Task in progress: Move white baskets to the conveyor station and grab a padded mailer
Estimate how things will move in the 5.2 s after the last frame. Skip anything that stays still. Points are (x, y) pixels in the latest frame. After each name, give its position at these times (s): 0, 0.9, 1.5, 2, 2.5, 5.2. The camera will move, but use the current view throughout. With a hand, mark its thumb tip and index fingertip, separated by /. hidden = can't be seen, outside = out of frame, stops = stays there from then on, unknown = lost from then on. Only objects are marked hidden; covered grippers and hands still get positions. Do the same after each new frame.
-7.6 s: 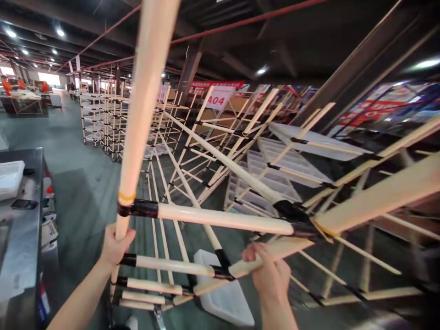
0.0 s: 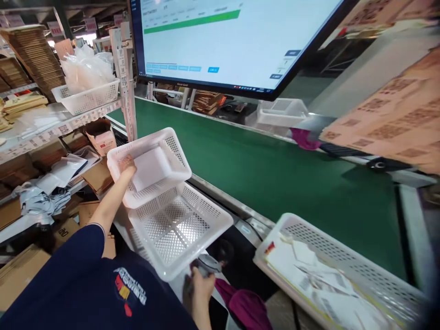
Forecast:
flat white packet: hidden (176, 208) (176, 208) (182, 213) (191, 213) (184, 235)
grey handheld barcode scanner: (207, 265) (221, 265) (189, 239) (209, 263) (234, 292) hidden
small barcode label: hidden (149, 177) (181, 175) hidden hidden hidden
right hand: (193, 262)/(202, 266) (205, 266)/(216, 270) (184, 249)/(186, 240) unknown

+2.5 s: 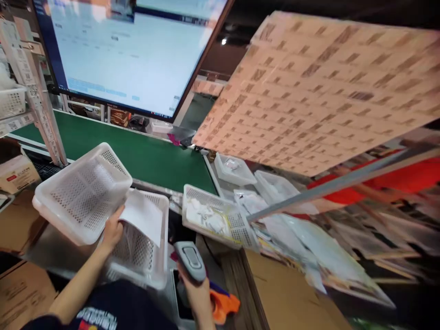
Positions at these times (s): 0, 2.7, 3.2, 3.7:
flat white packet: (143, 215) (141, 237) stops
grey handheld barcode scanner: (190, 260) hidden hidden (167, 274)
white padded mailer: hidden outside outside (127, 176)
left hand: (123, 220)/(128, 209) outside outside (134, 249)/(136, 234)

